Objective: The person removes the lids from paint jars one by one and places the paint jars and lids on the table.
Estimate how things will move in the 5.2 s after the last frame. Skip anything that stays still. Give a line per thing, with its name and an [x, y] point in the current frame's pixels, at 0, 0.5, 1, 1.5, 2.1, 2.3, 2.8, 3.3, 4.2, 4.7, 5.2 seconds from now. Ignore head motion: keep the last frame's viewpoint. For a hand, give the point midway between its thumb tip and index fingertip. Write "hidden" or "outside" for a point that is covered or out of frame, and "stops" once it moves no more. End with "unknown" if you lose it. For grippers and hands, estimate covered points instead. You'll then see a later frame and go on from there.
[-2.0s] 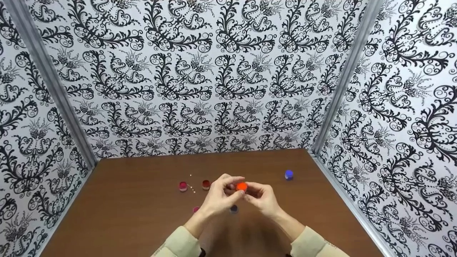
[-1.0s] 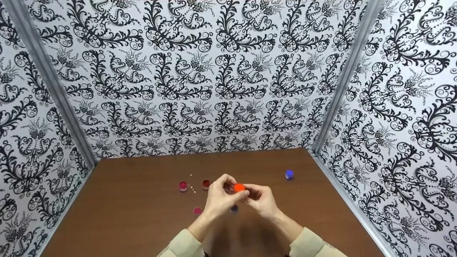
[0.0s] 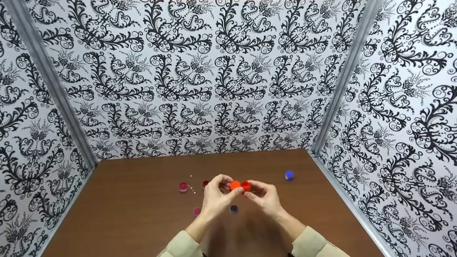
orange paint jar lid: [235, 185] [237, 188] [241, 195] [246, 196] [250, 201] stops
orange paint jar: [246, 186] [251, 182] [253, 179] [255, 178] [252, 182] stops
left hand: [239, 187] [241, 191] [245, 198] [250, 200] [252, 205] [252, 207] [249, 209] [249, 210] [248, 206] stops
right hand: [246, 191] [252, 185] [254, 182] [256, 182] [252, 185] [252, 186] [253, 185] [253, 186] [274, 178] [291, 177] [291, 178]

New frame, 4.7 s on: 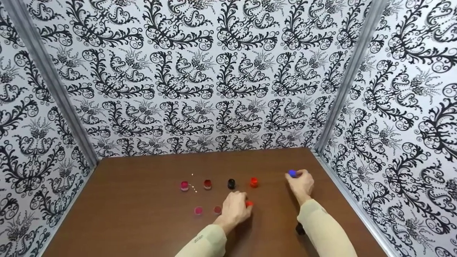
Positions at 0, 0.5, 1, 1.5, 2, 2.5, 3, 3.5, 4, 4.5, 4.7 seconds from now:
blue paint jar lid: [293, 173] [292, 173] [291, 172] [289, 172] [288, 171] [282, 166] [271, 166] [260, 173] [253, 180] [250, 187] [249, 189]
blue paint jar: [293, 176] [292, 177] [291, 175] [290, 175] [289, 174] [282, 169] [270, 170] [260, 176] hidden hidden hidden
left hand: [250, 205] [251, 205] [252, 205] [255, 205] [257, 201] [257, 194] [254, 184] [254, 177] [257, 181] [255, 190] [253, 192]
right hand: [294, 177] [293, 178] [292, 176] [291, 176] [290, 174] [283, 171] [271, 171] [260, 178] [254, 186] [250, 193] [249, 195]

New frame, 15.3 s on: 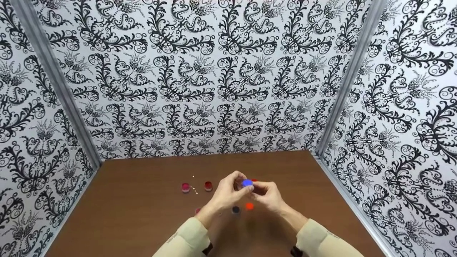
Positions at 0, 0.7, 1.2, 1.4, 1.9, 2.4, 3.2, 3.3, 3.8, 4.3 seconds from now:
blue paint jar lid: [247, 183] [247, 183] [247, 183] [248, 185] [251, 189] [253, 191] [258, 195] [258, 196] [258, 198] [260, 202]
blue paint jar: hidden [253, 185] [257, 181] [258, 179] [262, 178] [267, 176] [272, 175] stops
left hand: [251, 187] [250, 186] [251, 187] [252, 188] [254, 193] [256, 195] [262, 200] [261, 200] [261, 202] [263, 205]
right hand: [248, 192] [251, 188] [256, 185] [258, 183] [262, 181] [267, 179] [273, 178] stops

